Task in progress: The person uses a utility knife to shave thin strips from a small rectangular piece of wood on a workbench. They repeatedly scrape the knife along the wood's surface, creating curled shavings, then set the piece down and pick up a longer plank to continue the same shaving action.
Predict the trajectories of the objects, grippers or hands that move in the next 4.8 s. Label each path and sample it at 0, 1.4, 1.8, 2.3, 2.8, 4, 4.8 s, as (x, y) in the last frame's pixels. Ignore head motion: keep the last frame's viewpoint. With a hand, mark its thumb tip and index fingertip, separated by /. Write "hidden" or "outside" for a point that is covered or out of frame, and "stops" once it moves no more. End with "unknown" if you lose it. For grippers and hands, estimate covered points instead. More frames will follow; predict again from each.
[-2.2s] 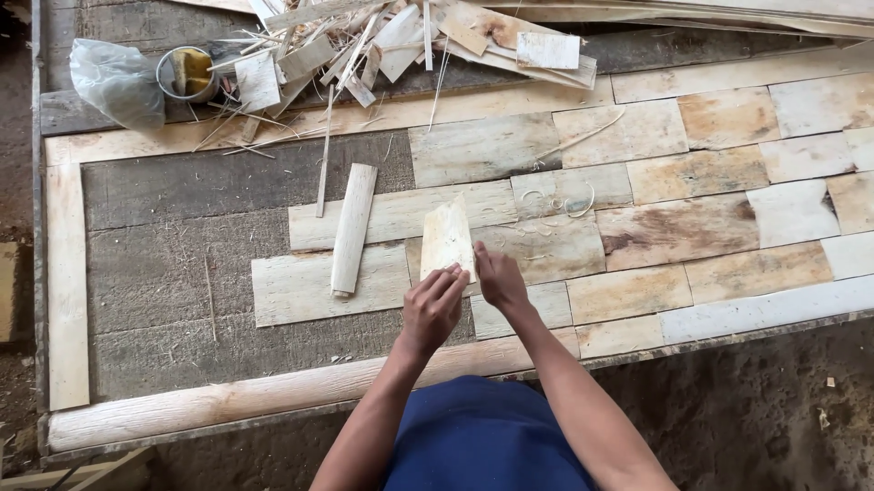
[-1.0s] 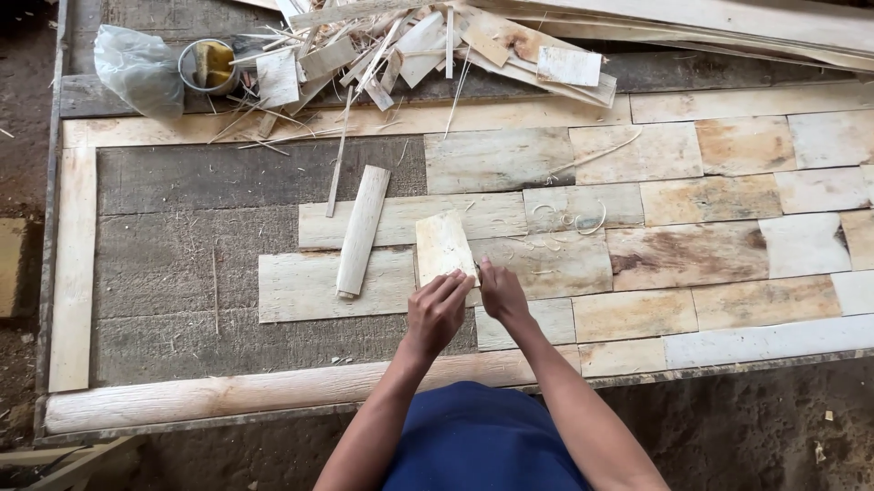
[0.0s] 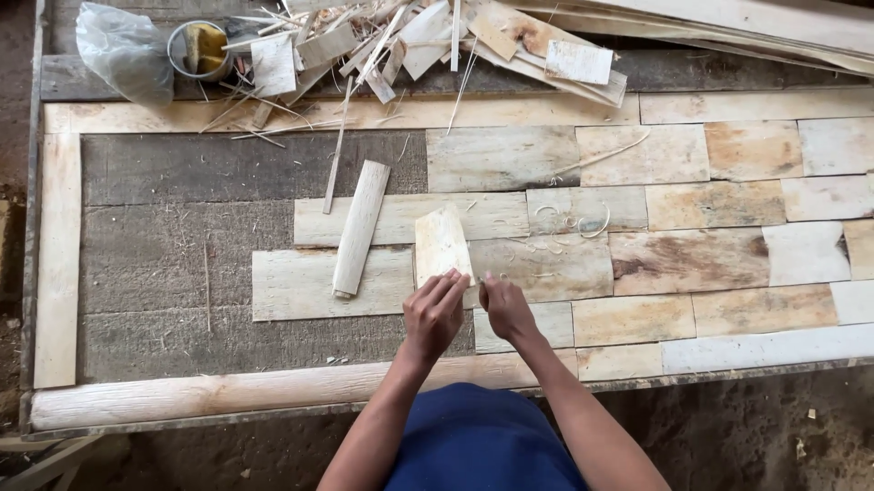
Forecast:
small flat rectangular wood veneer piece: (442, 245) (452, 243) (453, 242) (452, 241) (450, 240) (447, 236) (420, 267)
red utility knife: (483, 286) (485, 265) (484, 260) (484, 264) (480, 240) (477, 222) (530, 262)
left hand: (460, 283)/(473, 281) (470, 279)/(483, 274) (467, 281)/(481, 276) (466, 279)/(479, 276) (466, 279)/(479, 274) (462, 278)/(474, 273) (340, 271)/(335, 269)
right hand: (481, 280)/(483, 314) (486, 257)/(484, 297) (484, 252)/(483, 289) (485, 253)/(482, 292) (482, 231)/(480, 267) (475, 213)/(478, 249) (512, 238)/(512, 242)

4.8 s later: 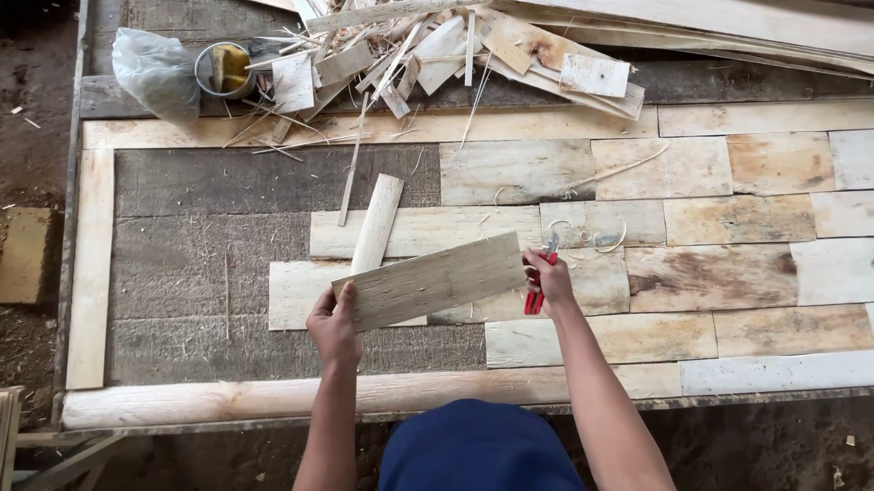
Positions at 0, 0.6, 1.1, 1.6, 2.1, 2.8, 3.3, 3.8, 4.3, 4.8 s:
small flat rectangular wood veneer piece: (432, 281) (440, 346) (419, 353) (419, 343) stops
red utility knife: (542, 277) (514, 312) (518, 350) (514, 358) (504, 356) (504, 354) (503, 353) (503, 355) stops
left hand: (352, 284)/(348, 282) (362, 340)/(354, 334) (354, 352)/(340, 347) (360, 342)/(343, 339) (360, 365)/(346, 340) (361, 371)/(348, 340) (361, 371)/(346, 341) (367, 381)/(348, 343) (366, 383)/(346, 342) (360, 347)/(349, 332)
right hand: (524, 253)/(524, 257) (496, 325)/(500, 322) (488, 351)/(490, 341) (491, 354)/(494, 349) (487, 360)/(489, 352) (487, 357)/(488, 349) (487, 357)/(489, 351) (482, 363)/(490, 354) (485, 361)/(492, 355) (483, 360)/(503, 350)

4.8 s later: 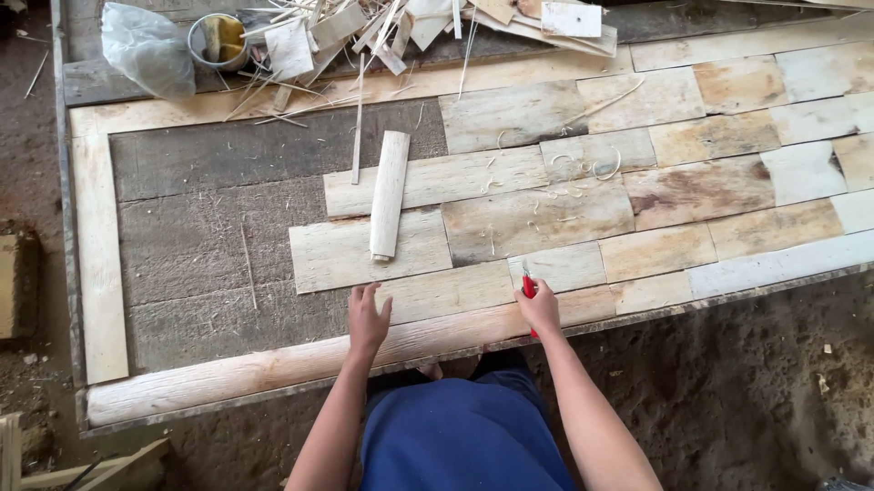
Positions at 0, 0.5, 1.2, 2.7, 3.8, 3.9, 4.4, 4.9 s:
red utility knife: (529, 292) (525, 315) (491, 306) (472, 298) (381, 175) (374, 160) (360, 169) (408, 105)
short curled wood veneer piece: (389, 195) (391, 193) (391, 197) (453, 235) hidden hidden hidden (345, 225)
narrow flat wood strip: (358, 120) (358, 120) (358, 120) (358, 120) (358, 120) (359, 126) (331, 136) (383, 43)
left hand: (392, 300)/(380, 287) (402, 255)/(373, 233) (397, 255)/(372, 237) (449, 302)/(444, 294) unknown
right hand: (513, 292)/(528, 284) (504, 309)/(505, 311) (472, 284)/(470, 292) (442, 285)/(447, 280) (357, 165)/(366, 167) (351, 153)/(364, 152) (338, 162)/(340, 161) (383, 78)/(386, 92)

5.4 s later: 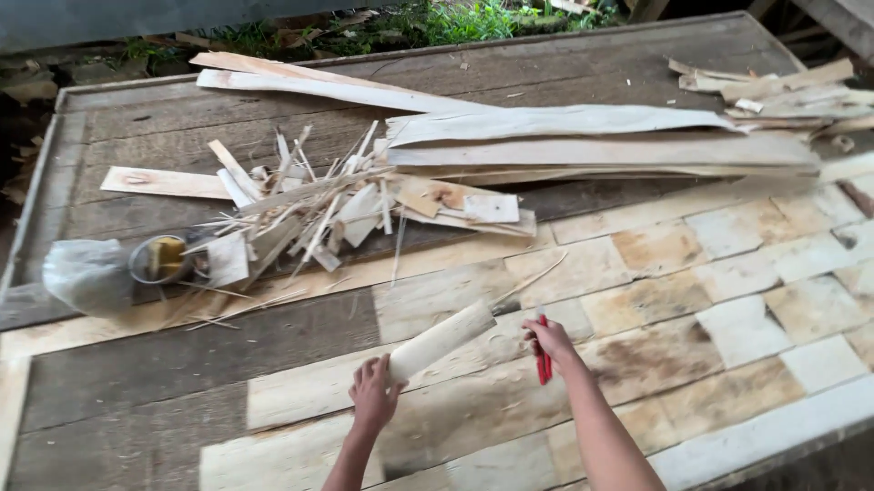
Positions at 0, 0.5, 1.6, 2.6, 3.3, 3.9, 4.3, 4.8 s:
red utility knife: (542, 349) (579, 232) (533, 105) (566, 199) (607, 223) (608, 259) (478, 308) (270, 427)
short curled wood veneer piece: (437, 344) (461, 304) (464, 319) (463, 321) (409, 323) (276, 361) (207, 436) outside
long wide wood veneer plank: (601, 150) (601, 150) (596, 136) (588, 173) (595, 183) (514, 218) (372, 280) (127, 424)
left hand: (405, 383)/(388, 355) (448, 340)/(424, 320) (451, 350)/(424, 337) (448, 354)/(424, 337) (416, 348)/(387, 341) (363, 430)/(362, 422) (367, 471)/(348, 473) outside
right hand: (524, 321)/(523, 326) (568, 233)/(568, 238) (530, 110)/(533, 116) (561, 179)/(565, 185) (603, 202)/(609, 199) (577, 247)/(595, 242) (437, 325)/(453, 315) (257, 476)/(293, 446)

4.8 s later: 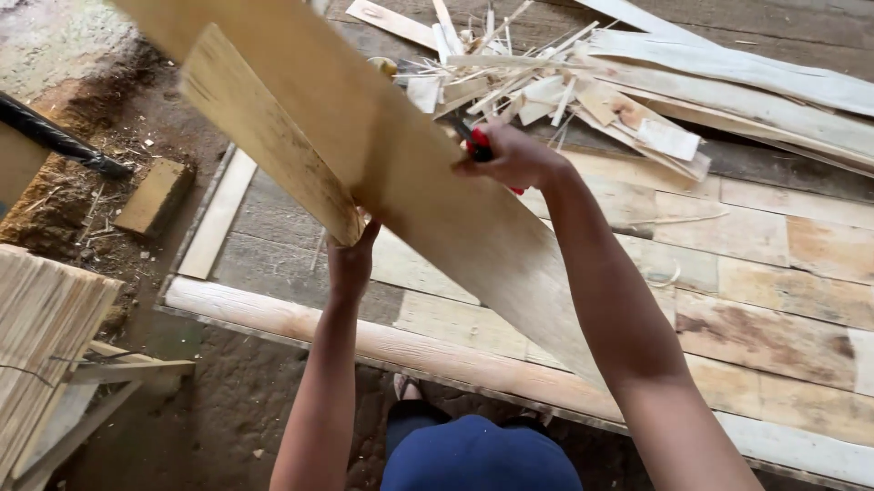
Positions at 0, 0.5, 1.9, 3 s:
red utility knife: (478, 145) (446, 199) (329, 225) (353, 214)
short curled wood veneer piece: (273, 136) (192, 225) (100, 212) (98, 184)
long wide wood veneer plank: (362, 136) (230, 187) (126, 193) (130, 176)
thin short wood sliver: (318, 248) (318, 248) (318, 248) (348, 194)
left hand: (377, 223)/(357, 207) (301, 259)/(286, 249) (166, 247)/(159, 242) (164, 229)/(150, 221)
right hand: (457, 173)/(483, 169) (419, 205)/(428, 202) (314, 237)/(323, 240) (341, 197)/(347, 201)

